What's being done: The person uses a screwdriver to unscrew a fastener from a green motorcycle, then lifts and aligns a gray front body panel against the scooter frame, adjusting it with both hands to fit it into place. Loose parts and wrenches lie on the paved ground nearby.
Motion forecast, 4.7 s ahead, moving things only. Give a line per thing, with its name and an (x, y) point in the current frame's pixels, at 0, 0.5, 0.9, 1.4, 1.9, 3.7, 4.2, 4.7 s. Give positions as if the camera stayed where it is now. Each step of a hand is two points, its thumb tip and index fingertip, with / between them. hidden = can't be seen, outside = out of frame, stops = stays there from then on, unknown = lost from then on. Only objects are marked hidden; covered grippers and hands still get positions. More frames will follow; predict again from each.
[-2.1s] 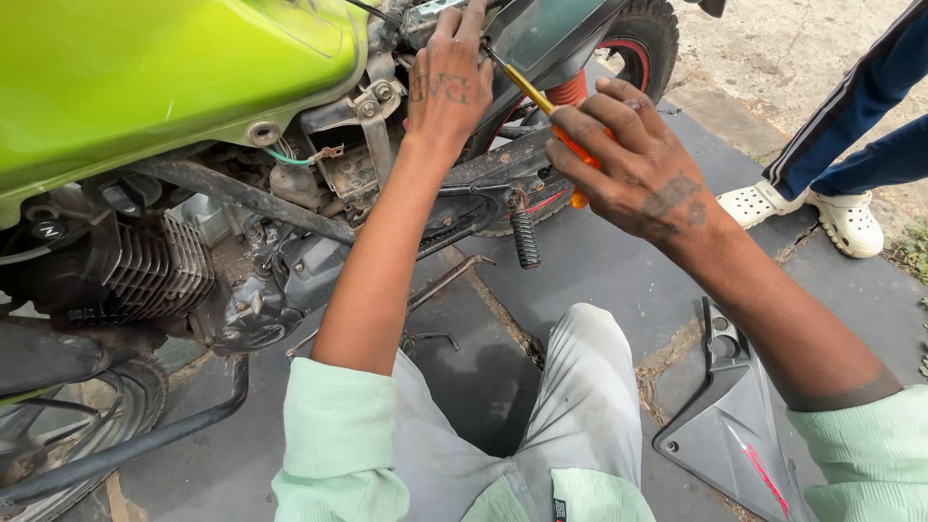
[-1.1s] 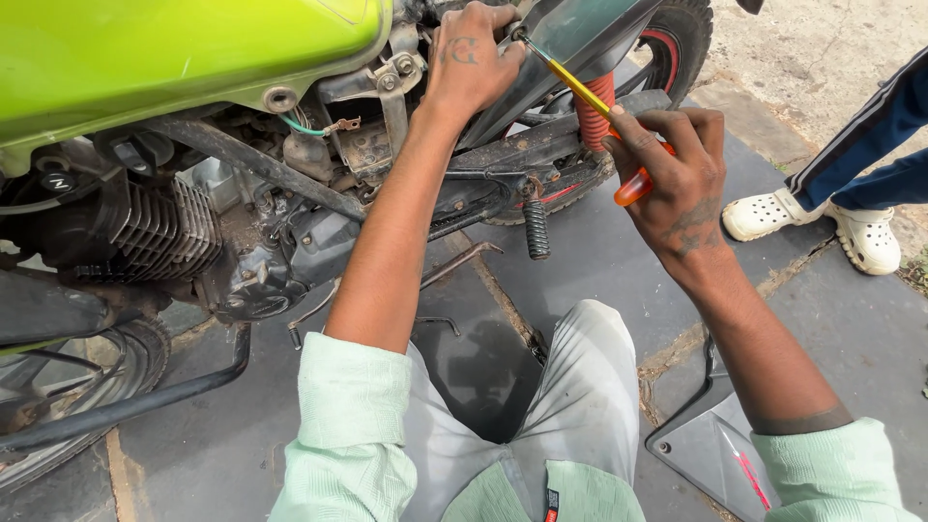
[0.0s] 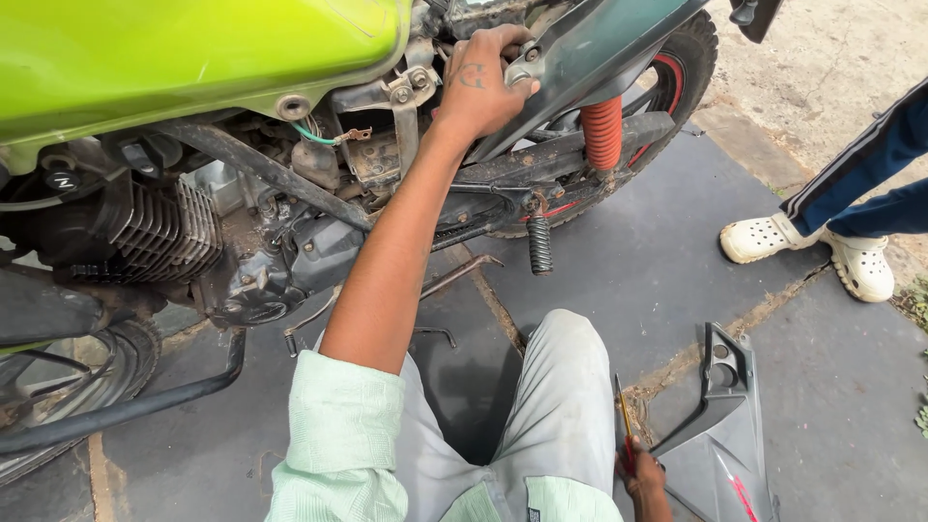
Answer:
yellow screwdriver with red T-handle: (626, 426) (611, 409) (611, 409) (611, 409) (611, 409) (625, 401) (618, 392) (621, 403)
left hand: (532, 82)/(524, 36) (527, 81)/(515, 79) (526, 89)/(507, 50) (523, 91)/(510, 52) (519, 85)/(519, 56) unknown
right hand: (636, 432)/(627, 435) (637, 372)/(643, 372) (537, 74)/(538, 54) (528, 64)/(523, 47) (524, 52)/(531, 43) (618, 419)/(619, 415) (604, 408)/(613, 404) (618, 421)/(628, 425)

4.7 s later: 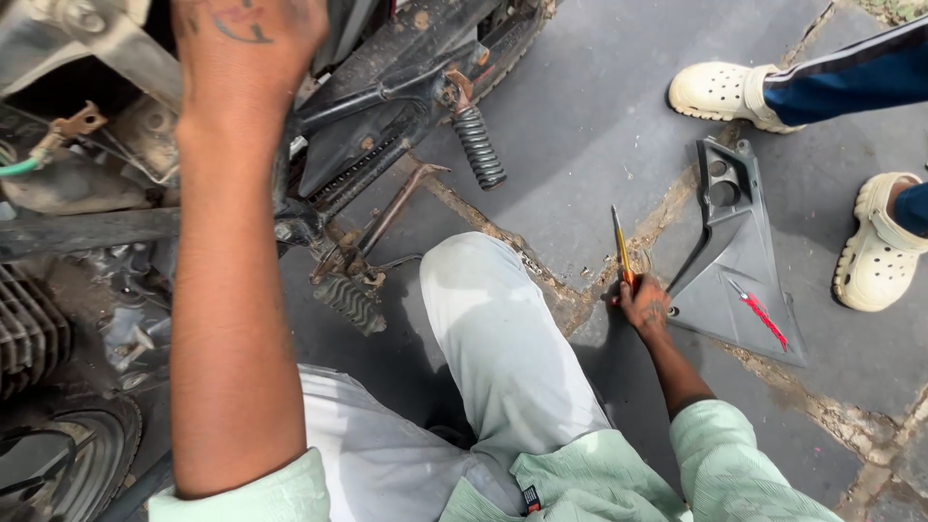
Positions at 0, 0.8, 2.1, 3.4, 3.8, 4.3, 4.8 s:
yellow screwdriver with red T-handle: (625, 264) (483, 245) hidden hidden hidden hidden hidden
right hand: (626, 283)/(636, 282) (478, 300)/(469, 262) unknown

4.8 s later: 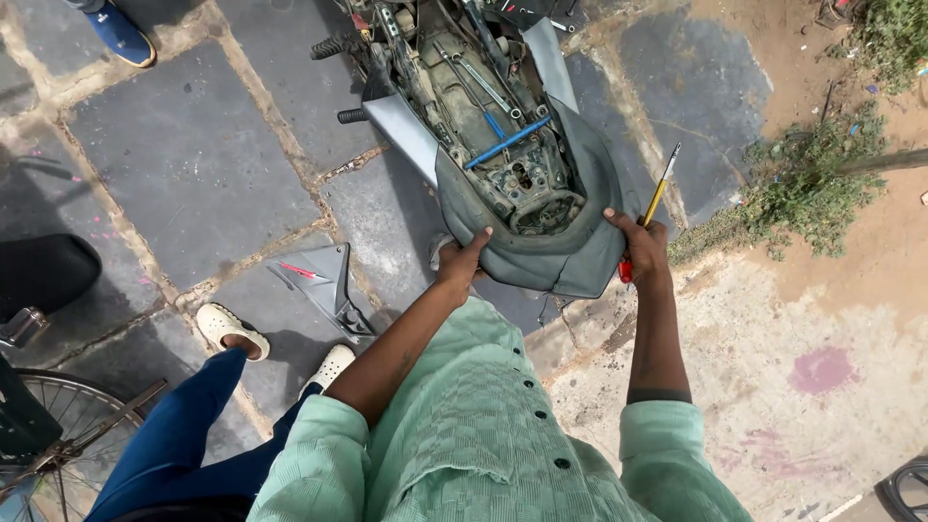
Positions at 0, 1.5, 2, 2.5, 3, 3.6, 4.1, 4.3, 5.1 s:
yellow screwdriver with red T-handle: (652, 206) (515, 142) (522, 90) (489, 74) (504, 116) (493, 89) (476, 105) stops
gray U-shaped motorcycle body panel: (554, 249) (580, 251) (581, 248) (583, 247) (579, 247) (579, 246) (580, 245) (576, 247) (571, 251)
blue T-handle socket wrench: (496, 128) (496, 128) (492, 76) (472, 87) (489, 102) (493, 109) (513, 89) stops
left hand: (488, 230)/(484, 239) (500, 244)/(487, 247) (499, 243)/(481, 249) (501, 244)/(482, 252) (499, 241)/(475, 252) (498, 242)/(484, 246) (499, 240)/(480, 247) (498, 238)/(473, 250) (483, 206)/(457, 223)
right hand: (609, 215)/(614, 224) (528, 150)/(510, 136) (533, 89)/(520, 79) (494, 93)/(488, 76) (523, 124)/(511, 112) (492, 118)/(494, 90) (476, 121)/(478, 96) (475, 125)/(483, 112) (597, 156)/(597, 160)

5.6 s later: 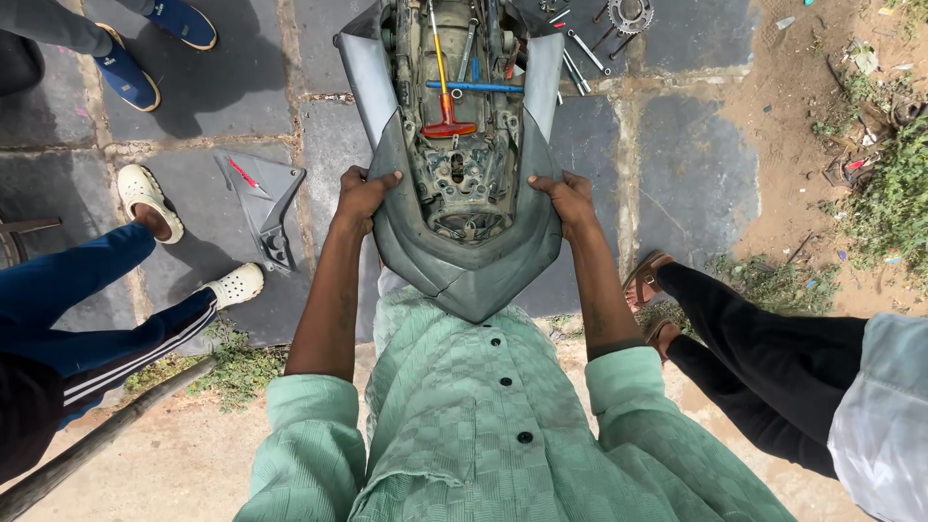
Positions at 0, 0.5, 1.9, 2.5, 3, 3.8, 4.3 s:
left hand: (398, 174)/(379, 176) (385, 205)/(384, 206) (402, 241)/(424, 228) (406, 236)/(420, 229) (390, 223)/(418, 221) (393, 124)/(396, 140) (394, 134)/(403, 149)
right hand: (534, 180)/(539, 179) (546, 199)/(539, 203) (506, 223)/(491, 212) (512, 227)/(497, 219) (535, 228)/(521, 223) (570, 132)/(562, 145) (528, 96)/(517, 104)

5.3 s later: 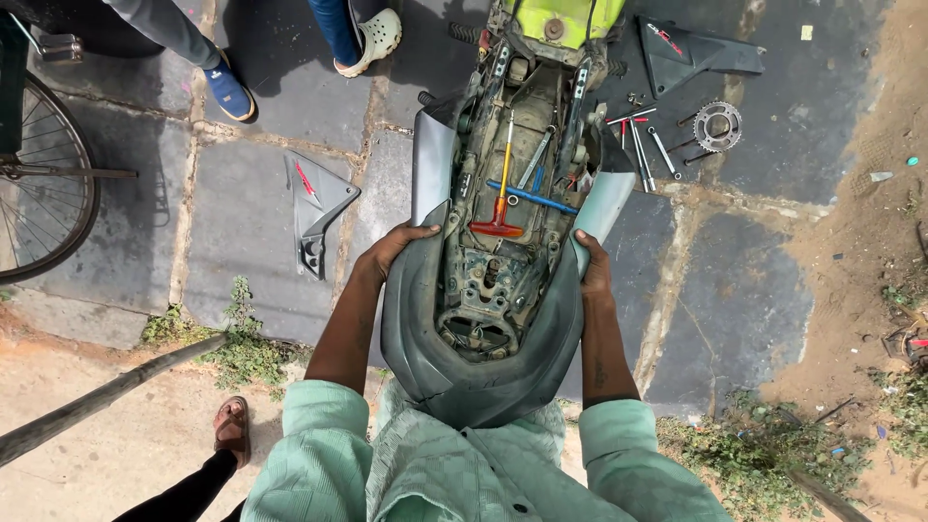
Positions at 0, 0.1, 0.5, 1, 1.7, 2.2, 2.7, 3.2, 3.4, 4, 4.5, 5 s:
gray U-shaped motorcycle body panel: (476, 374) (475, 374) (489, 376) (486, 381) (476, 384) (479, 387) (487, 388) (493, 389) (491, 389) (492, 389) (485, 389) (509, 391)
left hand: (433, 226)/(432, 229) (429, 207)/(428, 217) (442, 160)/(447, 176) (428, 161)/(443, 173) (426, 163)/(445, 171) (433, 164)/(448, 166) (445, 163)/(458, 165) (457, 162)/(464, 162) (455, 163)/(463, 162) (474, 155)/(480, 156) (480, 166)/(469, 171) (479, 174)/(472, 180)
right hand: (580, 232)/(572, 234) (582, 233)/(574, 235) (583, 232)/(576, 234) (585, 233)/(577, 233) (585, 237)/(572, 237) (590, 240)/(574, 239) (592, 243)/(570, 241) (595, 243)/(571, 242) (593, 245)/(570, 243) (597, 249)/(574, 245) (597, 247)/(578, 243) (628, 233)/(593, 221)

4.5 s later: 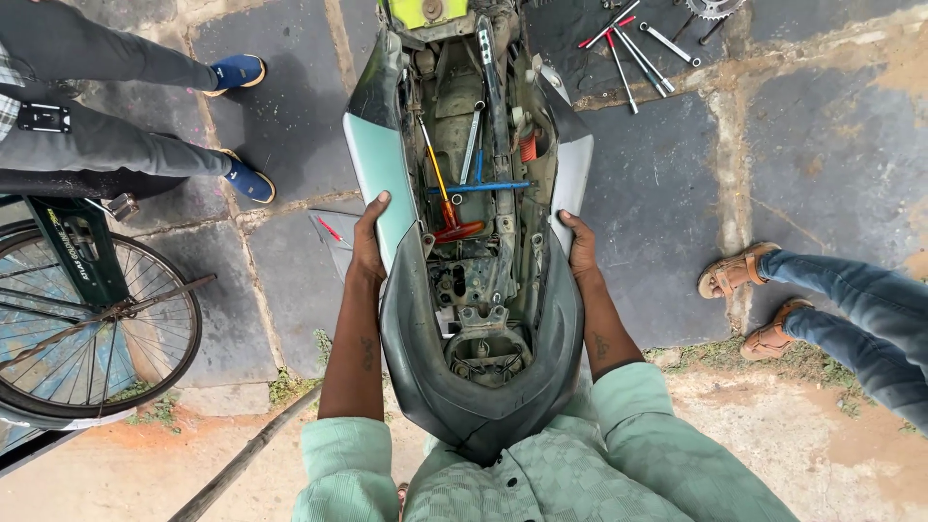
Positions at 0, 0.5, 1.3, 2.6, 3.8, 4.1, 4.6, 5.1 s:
gray U-shaped motorcycle body panel: (484, 399) (496, 401) (494, 422) (475, 430) (473, 433) (471, 434) (480, 426) (494, 423)
left hand: (384, 197)/(396, 196) (382, 206)/(398, 205) (413, 393)/(409, 367) (419, 405)/(399, 376) (423, 411)/(400, 379) (421, 413)/(399, 380) (448, 424)/(447, 403) (461, 424)/(459, 405)
right hand: (565, 212)/(551, 212) (567, 196)/(538, 193) (545, 240)/(515, 239) (509, 353)/(513, 340) (495, 319)/(505, 309) (492, 322)/(502, 313) (496, 322)/(504, 311) (508, 316)/(514, 310)

